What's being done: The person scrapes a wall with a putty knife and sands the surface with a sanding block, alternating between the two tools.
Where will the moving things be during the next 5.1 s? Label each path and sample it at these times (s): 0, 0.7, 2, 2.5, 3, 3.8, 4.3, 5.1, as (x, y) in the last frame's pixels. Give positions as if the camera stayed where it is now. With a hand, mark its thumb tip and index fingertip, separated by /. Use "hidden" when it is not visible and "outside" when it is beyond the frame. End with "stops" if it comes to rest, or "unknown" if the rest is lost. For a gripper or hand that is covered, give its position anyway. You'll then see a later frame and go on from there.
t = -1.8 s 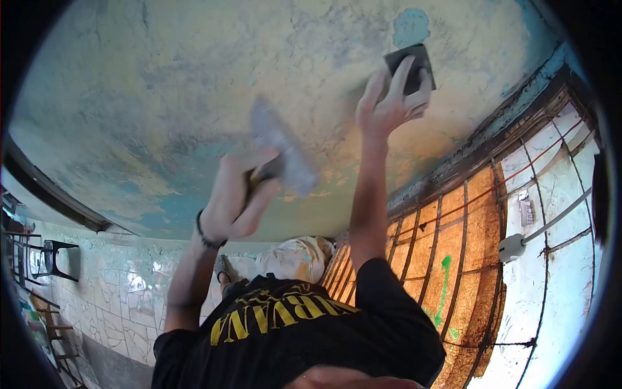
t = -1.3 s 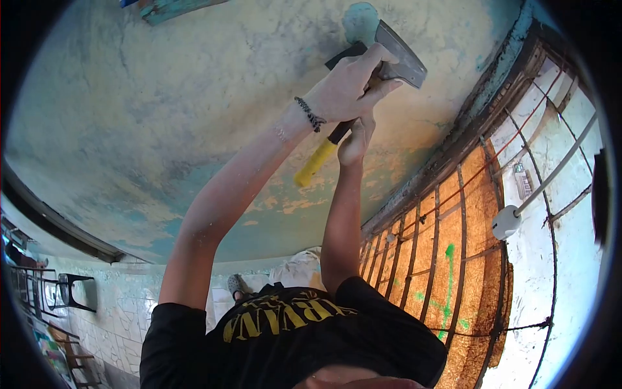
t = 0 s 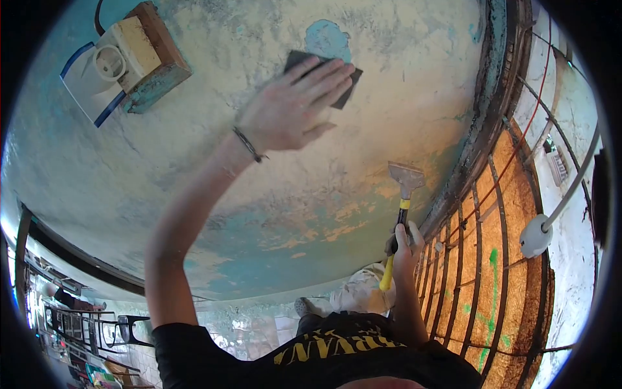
scraper with yellow and black handle: (401, 220) (405, 229) (405, 239) (395, 236) (364, 248) (349, 237) (392, 210) (418, 188)
dark gray sandpaper pad: (324, 79) (297, 23) (336, 59) hidden hidden hidden hidden (325, 67)
left hand: (333, 121)/(349, 77) (320, 71)/(337, 20) (349, 89)/(350, 36) (357, 59)/(349, 9) (353, 80)/(347, 28) (369, 70)/(343, 19) (375, 110)/(367, 55) (358, 119)/(346, 67)
right hand: (401, 224)/(396, 228) (404, 235)/(399, 232) (408, 237)/(416, 221) (398, 231)/(406, 218) (388, 205)/(380, 214) (365, 208)/(378, 195) (400, 192)/(407, 181) (416, 185)/(423, 176)

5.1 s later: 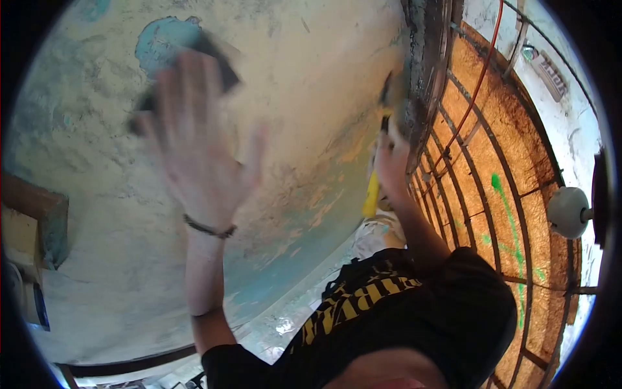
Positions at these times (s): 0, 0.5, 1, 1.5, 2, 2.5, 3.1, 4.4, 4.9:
scraper with yellow and black handle: (382, 141) (389, 128) (386, 126) (402, 102) (364, 56) (345, 106) outside (404, 38) hidden
dark gray sandpaper pad: (185, 83) (178, 81) (99, 77) (214, 82) (135, 71) (228, 116) (166, 32) (187, 67) (147, 44)
left hand: (268, 120)/(214, 62) (244, 102)/(184, 56) (229, 99)/(183, 39) (252, 124)/(229, 49) (214, 110)/(173, 38) (265, 142)/(245, 82) (258, 84)/(209, 12) (257, 110)/(212, 32) (242, 63)/(179, 5)
right hand: (378, 139)/(381, 124) (389, 128)/(391, 103) (400, 94)/(401, 74) (398, 105)/(400, 89) (354, 77)/(360, 48) (346, 91)/(351, 57) (359, 11)/outside (397, 19)/outside (372, 68)/(372, 32)

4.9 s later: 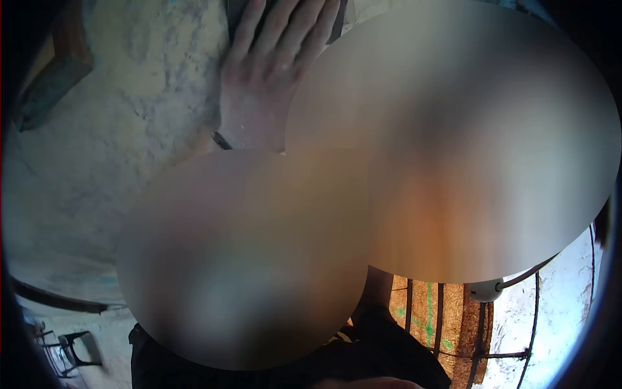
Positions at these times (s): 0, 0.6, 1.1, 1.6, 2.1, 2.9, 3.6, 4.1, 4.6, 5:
scraper with yellow and black handle: hidden hidden (303, 244) (303, 241) (355, 199) (340, 183) (362, 183) (372, 207) (362, 204) (354, 198)
dark gray sandpaper pad: (286, 18) hidden hidden hidden (260, 98) (221, 38) (287, 28) (287, 101) (279, 59) (267, 12)
left hand: (326, 93)/(336, 21) (299, 140)/(299, 77) (303, 129)/(304, 55) (286, 111)/(287, 40) (291, 123)/(290, 62) (267, 110)/(248, 48) (317, 122)/(307, 59) (322, 141)/(313, 87) (317, 124)/(305, 58) (307, 103)/(291, 35)
right hand: (385, 148)/(400, 124) (336, 182)/(353, 154) (313, 210)/(333, 187) (324, 194)/(352, 171) (341, 194)/(380, 175) (327, 186)/(361, 155) (349, 181)/(387, 162) (358, 208)/(393, 184) (351, 205)/(385, 184) (342, 199)/(375, 180)

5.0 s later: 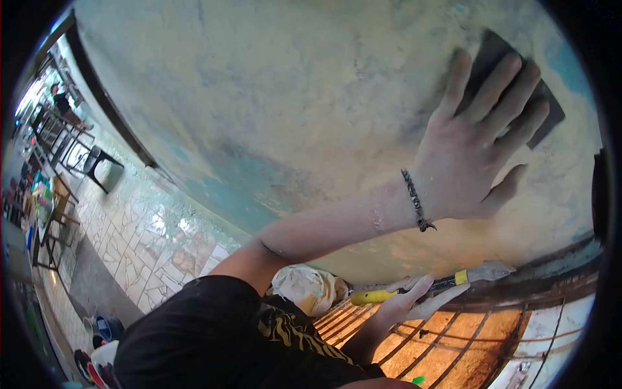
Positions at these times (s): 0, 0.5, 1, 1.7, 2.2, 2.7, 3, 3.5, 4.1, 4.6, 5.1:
scraper with yellow and black handle: (437, 285) (437, 288) (440, 287) (441, 288) (443, 315) (439, 304) (439, 298) (444, 300) (447, 311) stops
dark gray sandpaper pad: (510, 89) (463, 153) (529, 85) (500, 109) (477, 138) (491, 133) (501, 121) (506, 150) (481, 169) (526, 127) (530, 159)
left hand: (484, 187)/(516, 126) (461, 220)/(490, 165) (500, 179)/(537, 119) (482, 189)/(520, 142) (452, 197)/(500, 156) (480, 199)/(521, 152) (491, 204)/(522, 146) (495, 217)/(528, 167) (486, 211)/(520, 164) (509, 199)/(546, 151) (506, 228)/(544, 174)
right hand: (431, 278)/(461, 285) (434, 279)/(466, 285) (438, 280)/(467, 290) (438, 279)/(471, 291) (436, 301)/(470, 312) (431, 296)/(469, 301) (431, 291)/(469, 299) (440, 289)/(472, 297) (442, 299)/(473, 308) (444, 304)/(475, 308) (441, 306)/(475, 310)

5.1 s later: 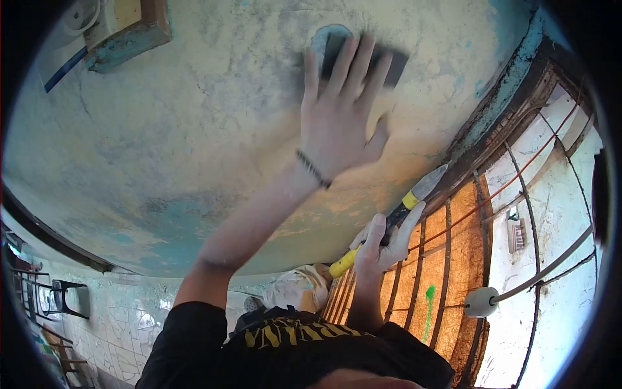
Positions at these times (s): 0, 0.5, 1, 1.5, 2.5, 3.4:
scraper with yellow and black handle: (394, 219) (396, 223) (375, 235) (357, 229) (269, 254) (199, 301)
dark gray sandpaper pad: (363, 62) (348, 84) (313, 143) (232, 146) (251, 246) (245, 259)
left hand: (382, 122)/(382, 63) (370, 128)/(359, 69) (319, 184)/(312, 143) (224, 157)/(208, 148) (254, 276)/(254, 258) (250, 297)/(249, 277)
right hand: (381, 216)/(419, 202) (379, 221)/(417, 209) (362, 233)/(400, 218) (344, 231)/(378, 210) (261, 257)/(270, 227) (211, 295)/(194, 271)

